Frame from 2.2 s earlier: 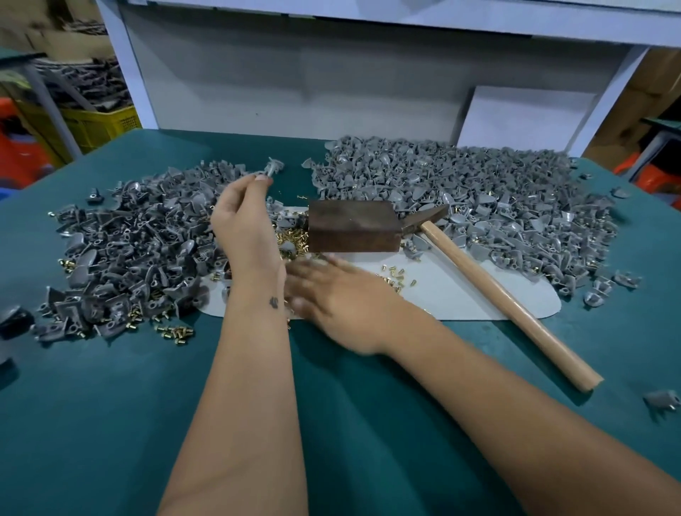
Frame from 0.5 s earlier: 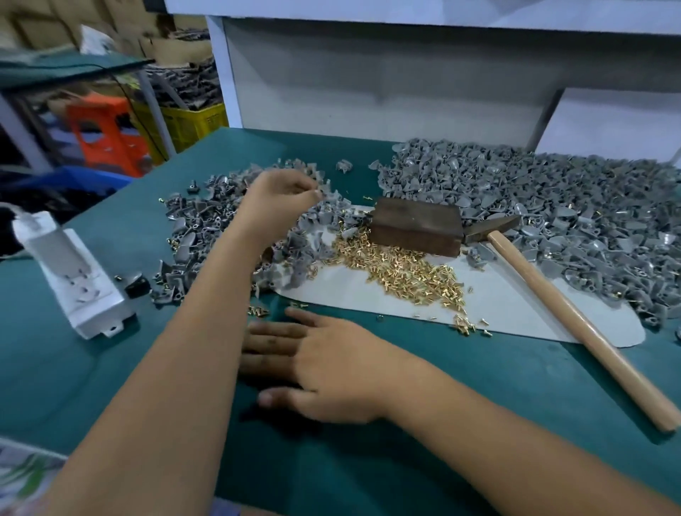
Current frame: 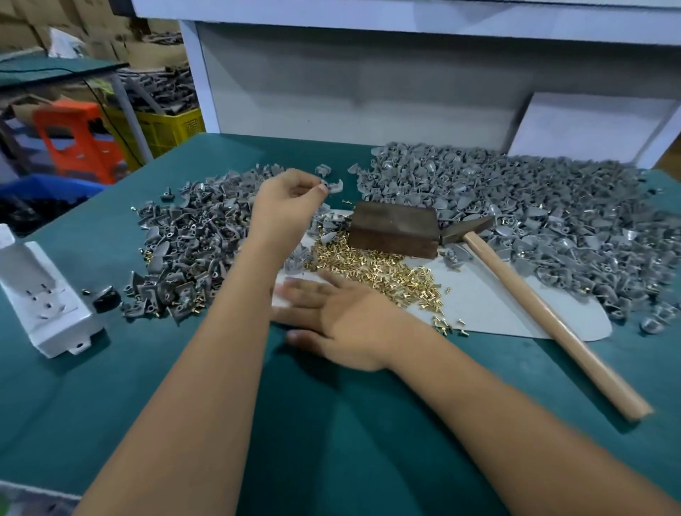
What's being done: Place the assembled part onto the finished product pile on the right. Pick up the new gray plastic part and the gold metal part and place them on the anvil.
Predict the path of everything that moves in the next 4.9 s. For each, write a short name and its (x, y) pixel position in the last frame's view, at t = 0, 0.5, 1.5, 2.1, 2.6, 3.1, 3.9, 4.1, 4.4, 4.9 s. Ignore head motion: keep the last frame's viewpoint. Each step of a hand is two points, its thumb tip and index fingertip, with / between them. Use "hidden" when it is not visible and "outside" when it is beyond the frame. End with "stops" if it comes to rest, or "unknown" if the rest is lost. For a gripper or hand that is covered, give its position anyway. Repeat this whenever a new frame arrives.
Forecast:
small gray plastic part: (334, 187) (358, 194) (371, 234) (403, 228) stops
left hand: (324, 186)/(327, 187) (353, 193)/(357, 193) (354, 230)/(358, 227) (389, 224)/(394, 222) (389, 224)/(394, 222) (391, 222)/(398, 221) (400, 227)/(401, 223) stops
right hand: (288, 327)/(262, 305) (448, 249)/(454, 220) (419, 295)/(413, 268) (396, 297)/(397, 292) (408, 240)/(407, 235) (410, 220)/(408, 220) (404, 227)/(404, 231) stops

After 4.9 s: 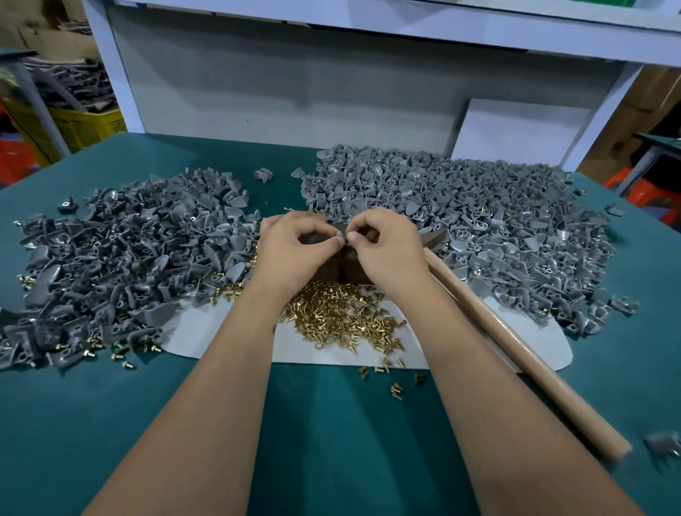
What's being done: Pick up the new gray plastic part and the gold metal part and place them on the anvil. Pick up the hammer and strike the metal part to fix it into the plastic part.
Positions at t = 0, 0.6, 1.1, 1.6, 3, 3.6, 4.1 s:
wooden-handled hammer: (502, 332) (502, 332) (502, 332) (502, 332) (538, 305) (510, 288) (456, 234)
right hand: (349, 235)/(346, 238) (362, 218)/(348, 225) (349, 231)/(347, 236) (352, 235)/(349, 241) (410, 230)/(389, 178) (406, 226)/(382, 171) (449, 229)/(447, 197)

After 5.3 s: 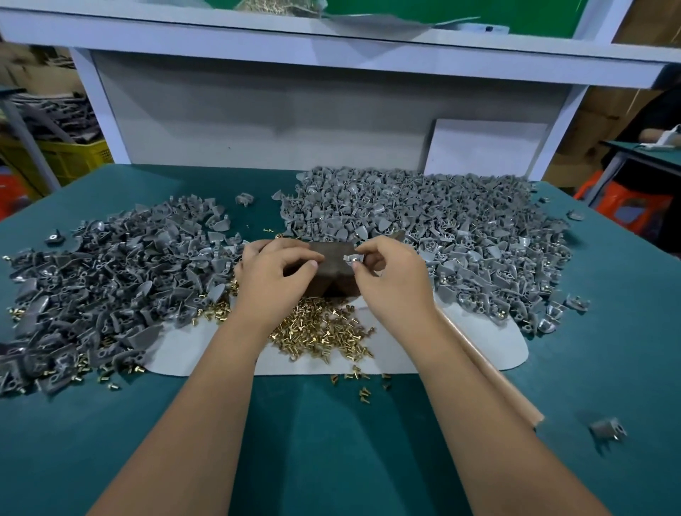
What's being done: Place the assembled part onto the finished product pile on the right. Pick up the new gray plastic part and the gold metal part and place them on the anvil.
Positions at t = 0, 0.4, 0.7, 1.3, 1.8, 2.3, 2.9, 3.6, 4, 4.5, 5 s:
small gray plastic part: hidden hidden hidden (220, 259) (246, 253) (274, 247) (300, 252) (310, 255) stops
left hand: (313, 256)/(326, 255) (313, 254)/(326, 252) (274, 246)/(292, 229) (217, 269)/(211, 253) (222, 260)/(222, 261) (282, 250)/(281, 228) (283, 252)/(303, 224) (294, 257)/(313, 228) (306, 257)/(311, 227) stops
right hand: (352, 261)/(352, 252) (421, 228)/(441, 197) (314, 264)/(308, 242) (266, 316)/(263, 319) (282, 289)/(284, 290) (337, 261)/(328, 251) (342, 262)/(327, 249) (333, 266)/(323, 249) (329, 255)/(321, 228) (320, 251)/(309, 217) (318, 254)/(319, 222)

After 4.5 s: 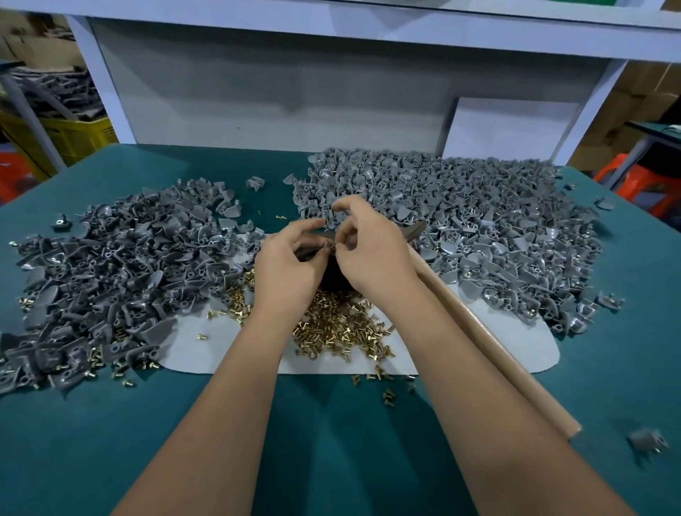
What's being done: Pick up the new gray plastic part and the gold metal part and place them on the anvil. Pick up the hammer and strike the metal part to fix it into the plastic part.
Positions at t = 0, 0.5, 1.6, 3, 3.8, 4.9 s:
right hand: (339, 243)/(328, 207) (336, 246)/(338, 212) (335, 240)/(325, 189) (340, 244)/(334, 248) (337, 239)/(333, 241) (338, 242)/(333, 250)

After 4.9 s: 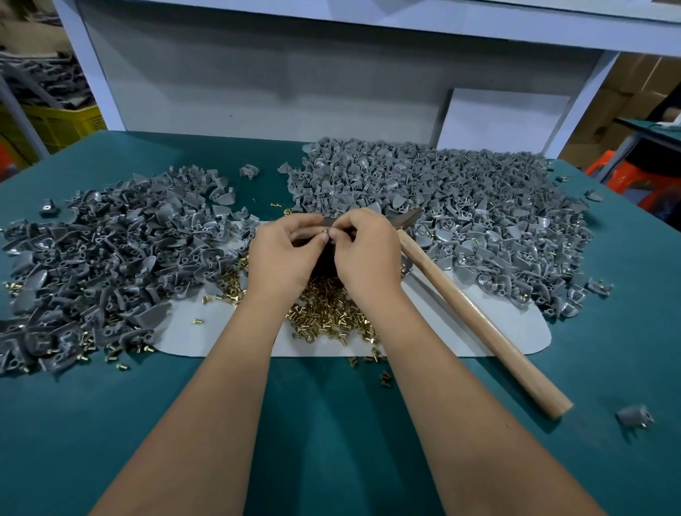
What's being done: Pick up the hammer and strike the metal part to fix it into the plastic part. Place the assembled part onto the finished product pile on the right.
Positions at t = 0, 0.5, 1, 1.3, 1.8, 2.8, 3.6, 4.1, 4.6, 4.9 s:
wooden-handled hammer: (469, 311) (469, 311) (468, 302) (474, 296) (467, 262) (465, 256) (470, 312) stops
right hand: (335, 227)/(330, 235) (332, 226)/(327, 231) (410, 254)/(423, 268) (421, 244)/(434, 243) (383, 200)/(368, 171) (385, 198)/(364, 162) (379, 219)/(378, 216) (334, 226)/(328, 229) (337, 229)/(331, 228) (337, 232)/(331, 232)

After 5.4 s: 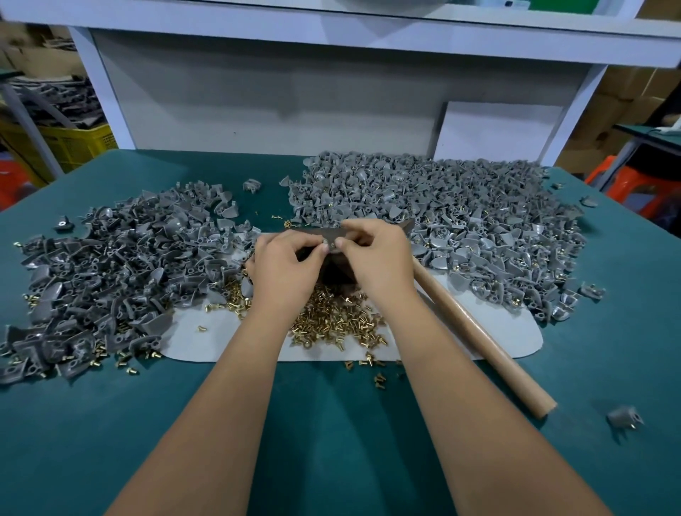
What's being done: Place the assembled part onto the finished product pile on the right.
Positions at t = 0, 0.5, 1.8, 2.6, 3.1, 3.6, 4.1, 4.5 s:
wooden-handled hammer: (464, 316) (461, 313) (450, 291) (453, 309) (460, 319) stops
left hand: (323, 238)/(324, 235) (325, 241)/(328, 241) (322, 240)/(322, 236) (319, 238)/(328, 238) (328, 243)/(331, 242) stops
right hand: (339, 235)/(338, 219) (399, 252)/(409, 267) (359, 227)/(339, 198) (407, 244)/(405, 243) (379, 228)/(376, 217) (341, 231)/(344, 236) (344, 234)/(343, 240) (397, 232)/(399, 233)

